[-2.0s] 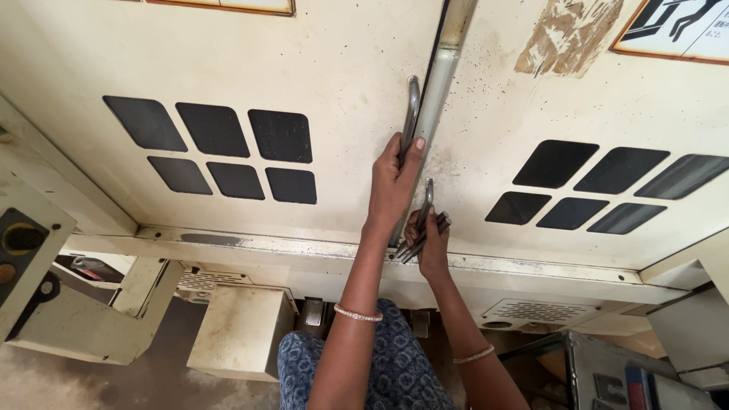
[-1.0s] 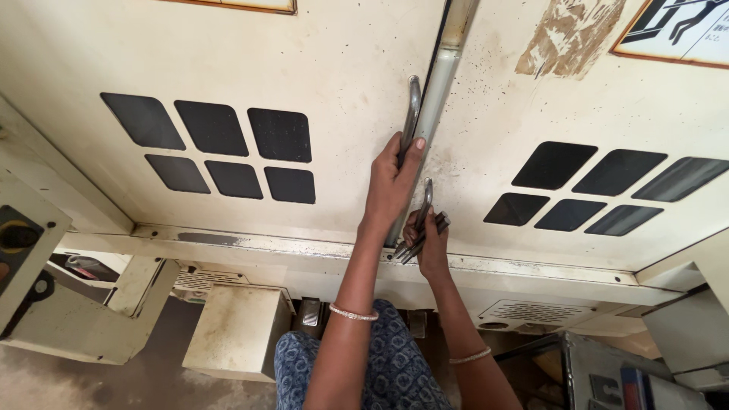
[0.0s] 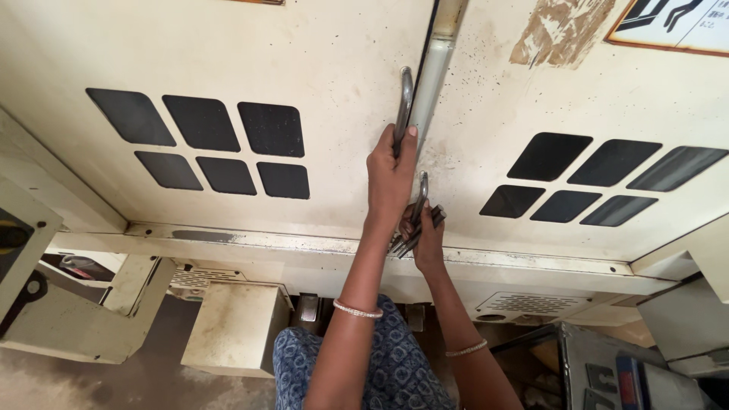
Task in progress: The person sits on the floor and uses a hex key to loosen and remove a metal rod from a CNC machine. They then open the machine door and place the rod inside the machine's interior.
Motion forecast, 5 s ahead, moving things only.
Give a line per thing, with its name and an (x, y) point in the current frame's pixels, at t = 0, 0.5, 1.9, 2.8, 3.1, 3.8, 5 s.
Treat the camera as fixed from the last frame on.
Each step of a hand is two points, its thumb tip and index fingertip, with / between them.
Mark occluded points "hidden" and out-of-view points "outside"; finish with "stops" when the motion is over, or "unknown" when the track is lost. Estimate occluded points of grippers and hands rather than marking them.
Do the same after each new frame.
left hand: (413, 127)/(414, 151) (406, 122)/(409, 147) (399, 125)/(401, 148) stops

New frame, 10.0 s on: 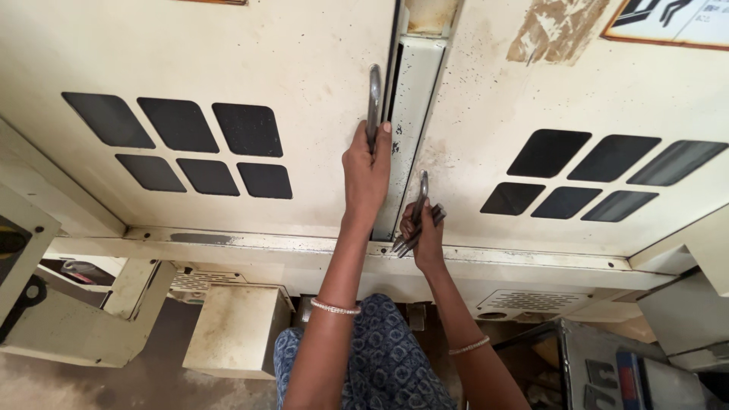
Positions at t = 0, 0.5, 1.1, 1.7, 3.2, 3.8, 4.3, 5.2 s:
cream sliding machine door with long handle: (216, 107) (224, 116) (226, 123) (225, 123) (224, 121) (222, 117) (221, 110) (168, 124)
cream sliding machine door with tape residue: (575, 118) (568, 125) (568, 126) (566, 125) (567, 125) (583, 128) (585, 129) (622, 145)
bunch of short metal rods: (419, 231) (413, 230) (413, 230) (412, 230) (413, 229) (424, 229) (425, 230) (486, 243)
left hand: (387, 124)/(387, 143) (390, 125)/(390, 144) (390, 124)/(391, 141) (389, 124)/(390, 140) (389, 125)/(389, 144) (387, 124)/(386, 145) (387, 126)/(386, 148) (290, 125)/(297, 149)
right hand: (428, 200)/(410, 214) (422, 199)/(405, 214) (421, 197)/(405, 212) (421, 196)/(404, 211) (424, 196)/(406, 211) (433, 198)/(414, 212) (433, 199)/(414, 214) (500, 215)/(484, 224)

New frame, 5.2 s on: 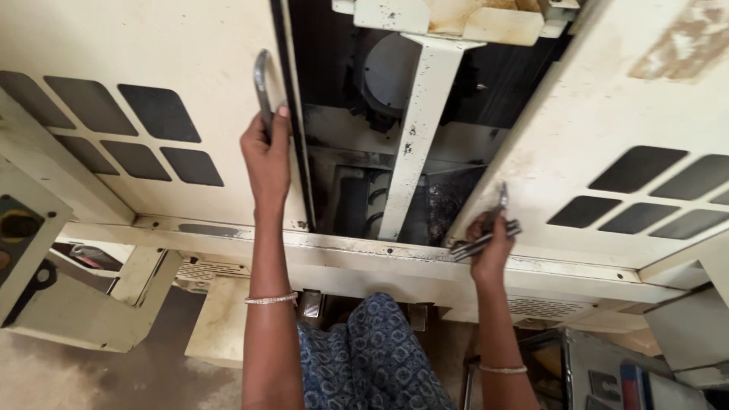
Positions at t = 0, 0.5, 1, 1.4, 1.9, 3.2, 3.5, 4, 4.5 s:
cream sliding machine door with long handle: (154, 105) (78, 97) (52, 82) (3, 46) (10, 46) (5, 53) (2, 57) (7, 61) outside
cream sliding machine door with tape residue: (632, 142) (598, 189) (516, 238) hidden hidden hidden hidden hidden hidden
bunch of short metal rods: (485, 240) (514, 259) (294, 169) (262, 114) (286, 93) (283, 84) (286, 97) stops
single short steel rod: hidden (246, 78) (246, 78) (246, 78) (279, 77) (249, 68) (247, 69) stops
left hand: (282, 110)/(289, 136) (171, 92)/(186, 121) (108, 66)/(131, 91) (79, 72)/(106, 98) (72, 75)/(101, 103) (59, 71)/(90, 98) (57, 72)/(87, 101) (52, 71)/(80, 98) (47, 71)/(79, 96)
right hand: (501, 212)/(484, 221) (539, 243)/(520, 240) (305, 137)/(292, 144) (266, 79)/(255, 87) (320, 76)/(301, 78) (274, 76)/(282, 78) (273, 77)/(278, 77) stops

